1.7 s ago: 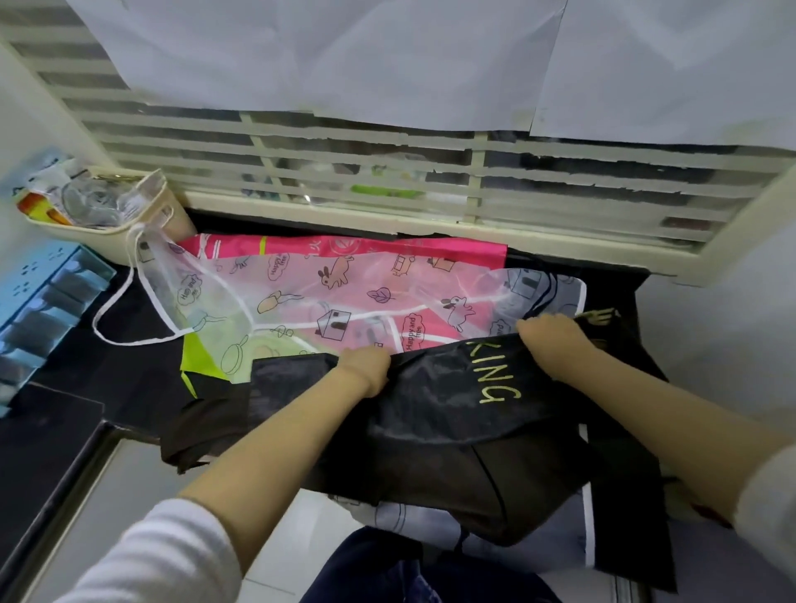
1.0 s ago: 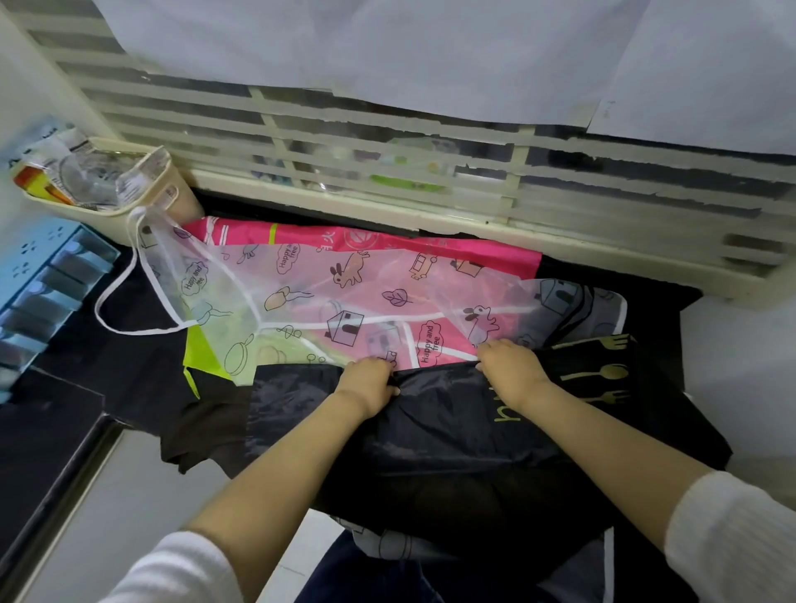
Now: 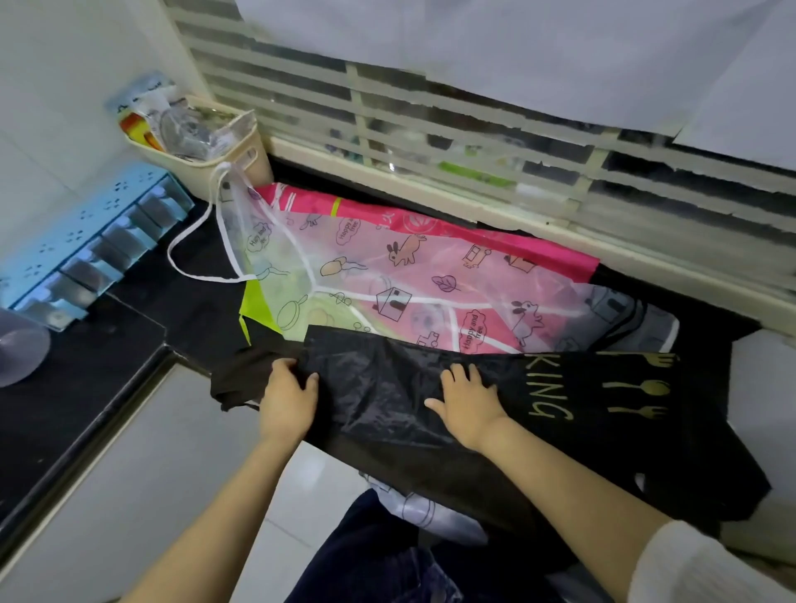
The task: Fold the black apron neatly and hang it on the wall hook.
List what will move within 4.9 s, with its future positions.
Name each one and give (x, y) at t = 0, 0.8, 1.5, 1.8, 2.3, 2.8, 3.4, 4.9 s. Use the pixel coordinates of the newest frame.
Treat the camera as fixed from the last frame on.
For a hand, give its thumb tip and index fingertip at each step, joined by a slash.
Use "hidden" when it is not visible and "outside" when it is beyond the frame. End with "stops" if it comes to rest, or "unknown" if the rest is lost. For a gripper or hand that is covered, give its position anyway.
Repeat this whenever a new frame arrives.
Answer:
black apron with gold print: (510, 398) (500, 400) (496, 399) (486, 391) (413, 356) (422, 371) (448, 380) (483, 384)
left hand: (314, 372)/(295, 366) (365, 384)/(373, 354) (317, 366)/(291, 354) (326, 345)/(320, 346) (249, 295)/(261, 264) (354, 360)/(359, 327) (416, 359)/(432, 336) (594, 447)/(595, 392)
right hand: (430, 397)/(443, 372) (426, 395)/(427, 357) (414, 410)/(431, 361) (413, 403)/(429, 358) (365, 381)/(373, 345) (453, 377)/(466, 339) (472, 395)/(474, 363) (701, 450)/(724, 480)

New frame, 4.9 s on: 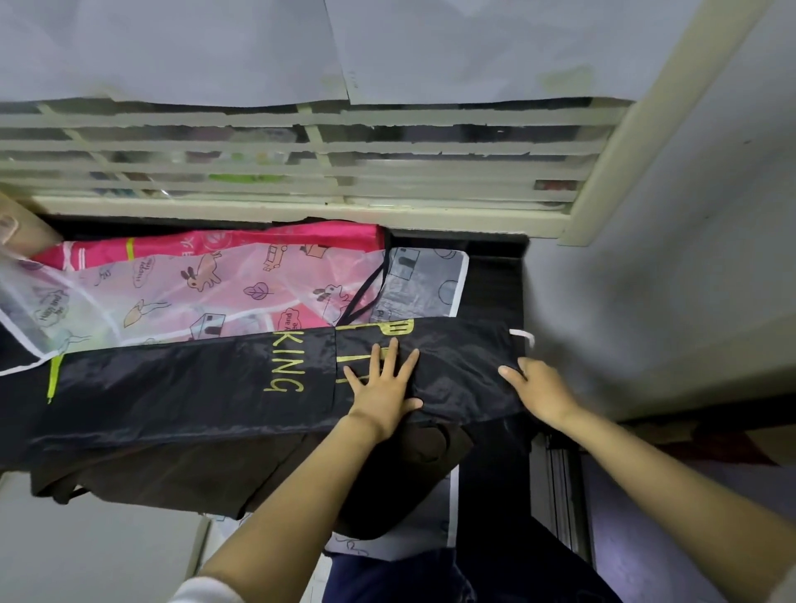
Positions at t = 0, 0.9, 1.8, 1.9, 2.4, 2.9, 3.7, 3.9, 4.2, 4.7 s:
black apron with gold print: (298, 379) (288, 381) (288, 383) (287, 384) (266, 388) (174, 413) (357, 351) (406, 361) (409, 365) (343, 354)
left hand: (421, 397)/(414, 346) (352, 399)/(351, 369) (101, 419)/(95, 398) (88, 420)/(74, 400) (65, 411)/(46, 400) (84, 358)/(72, 340) (269, 405)/(282, 359) (296, 412)/(303, 361) (313, 400)/(300, 376) (192, 393)/(227, 348)
right hand: (500, 366)/(516, 386) (438, 391)/(428, 359) (211, 402)/(210, 366) (198, 407)/(204, 370) (175, 427)/(174, 389) (106, 375)/(117, 355) (402, 281)/(398, 277) (487, 320)/(493, 309) (499, 386)/(510, 375) (434, 379)/(444, 383)

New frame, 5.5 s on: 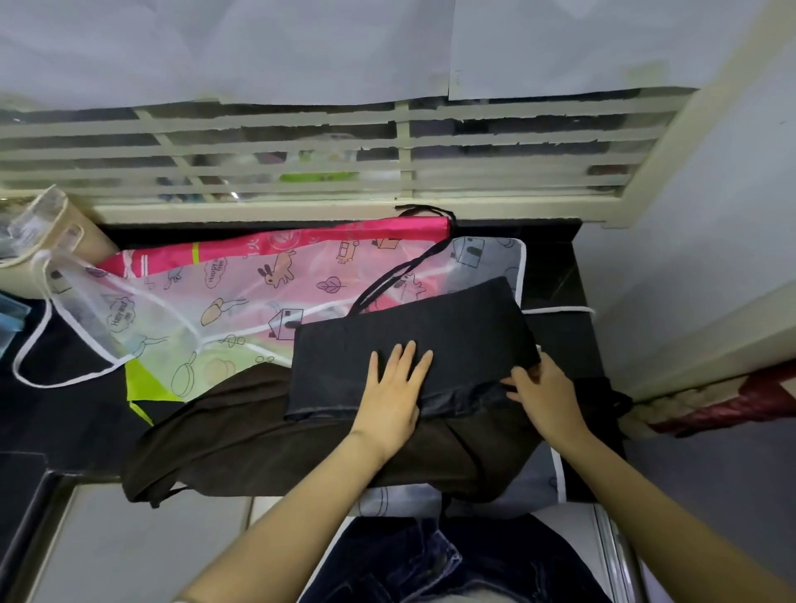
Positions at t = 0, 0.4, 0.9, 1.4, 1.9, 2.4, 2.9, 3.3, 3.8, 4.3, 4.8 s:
black apron with gold print: (410, 352) (414, 366) stops
left hand: (410, 392)/(426, 340) (401, 414)/(446, 369) (438, 415)/(446, 374) (444, 407)/(449, 378) (361, 401)/(359, 367) (359, 312)/(357, 297) (378, 299)/(375, 297) (384, 359)/(384, 354) (332, 449)/(350, 431) (305, 555)/(322, 562) (337, 403)/(324, 394)
right hand: (513, 367)/(510, 354) (515, 380)/(524, 384) (523, 377)/(525, 386) (464, 381)/(451, 343) (459, 395)/(468, 348) (432, 364)/(406, 333) (423, 359)/(407, 344) (397, 356)/(393, 346) (385, 457)/(398, 453) (387, 398)/(363, 375) (386, 398)/(366, 368)

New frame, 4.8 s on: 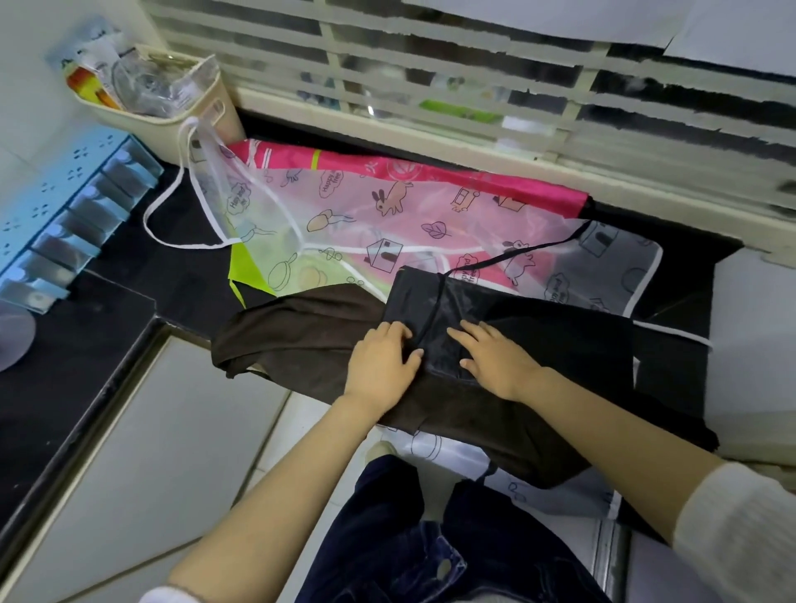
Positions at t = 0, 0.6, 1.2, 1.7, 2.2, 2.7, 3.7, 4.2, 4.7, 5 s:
black apron with gold print: (507, 338) (504, 344) (505, 342) (504, 345) (527, 343) (559, 352) (597, 367) (598, 365) (598, 388) (597, 377)
left hand: (419, 345)/(407, 333) (412, 341)/(410, 342) (384, 311)/(375, 309) (416, 317)/(394, 300) (457, 300)/(450, 282) (513, 355)/(521, 326) (564, 357)/(578, 334) (553, 342)/(567, 316) (548, 359)/(538, 339) (544, 370)/(528, 355)
right hand: (462, 358)/(449, 323) (462, 359)/(449, 324) (463, 338)/(452, 298) (442, 367)/(413, 323) (452, 291)/(450, 283) (575, 334)/(576, 323) (657, 360)/(657, 365) (665, 354)/(670, 359) (655, 353)/(662, 364) (633, 315)/(632, 305)

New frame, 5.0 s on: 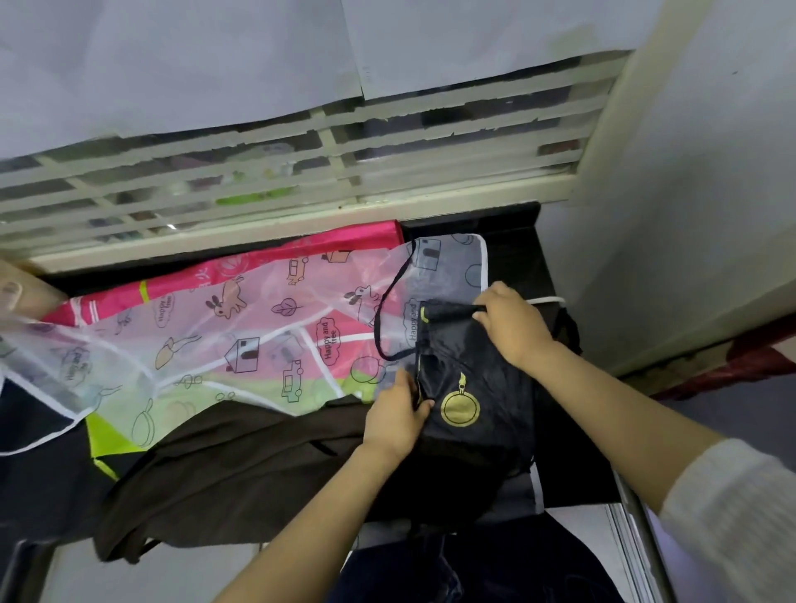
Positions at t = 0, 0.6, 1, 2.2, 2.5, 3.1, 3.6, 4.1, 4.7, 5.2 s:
black apron with gold print: (475, 379) (475, 377) (492, 364) stops
left hand: (430, 396)/(411, 389) (421, 391)/(416, 391) (460, 406)/(460, 388) (443, 371)/(431, 326) (430, 370)/(427, 358) (465, 433)/(475, 385) (482, 447)/(485, 399) (505, 436)/(503, 385) (443, 381)/(431, 352) (439, 377)/(437, 398)
right hand: (477, 310)/(476, 299) (503, 391)/(525, 381) (535, 376)/(551, 351) (531, 400)/(497, 354) (513, 397)/(489, 355) (508, 403)/(490, 370) (549, 448)/(529, 436) (605, 410)/(615, 412) (528, 408)/(504, 369) (499, 384)/(483, 340)

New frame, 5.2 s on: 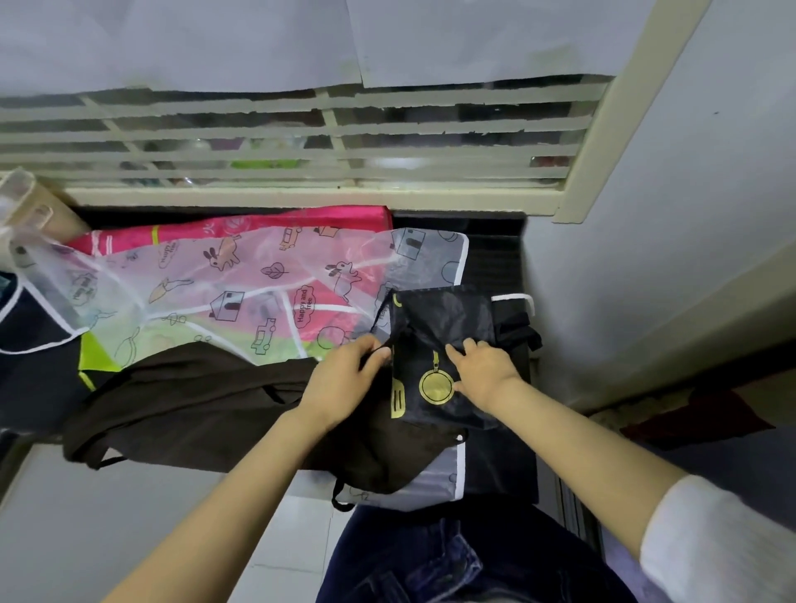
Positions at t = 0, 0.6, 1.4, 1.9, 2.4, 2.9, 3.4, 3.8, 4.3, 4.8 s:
black apron with gold print: (444, 352) (438, 354) (445, 359) (447, 356) (445, 354) (455, 352) (458, 336) stops
left hand: (385, 349)/(378, 366) (267, 378)/(268, 353) (437, 429)/(441, 392) (430, 413)/(437, 389) (427, 420)/(435, 388) (414, 405)/(424, 349) (410, 351)/(410, 369) (407, 329)/(398, 347) (440, 352)/(440, 333) (456, 352)/(448, 320)
right hand: (449, 373)/(444, 331) (449, 399)/(448, 342) (519, 404)/(519, 404) (545, 389)/(523, 358) (494, 411)/(474, 365) (500, 393)/(490, 382) (493, 345)/(489, 336) (487, 324)/(506, 328) (487, 329)/(503, 334) (471, 346)/(454, 318)

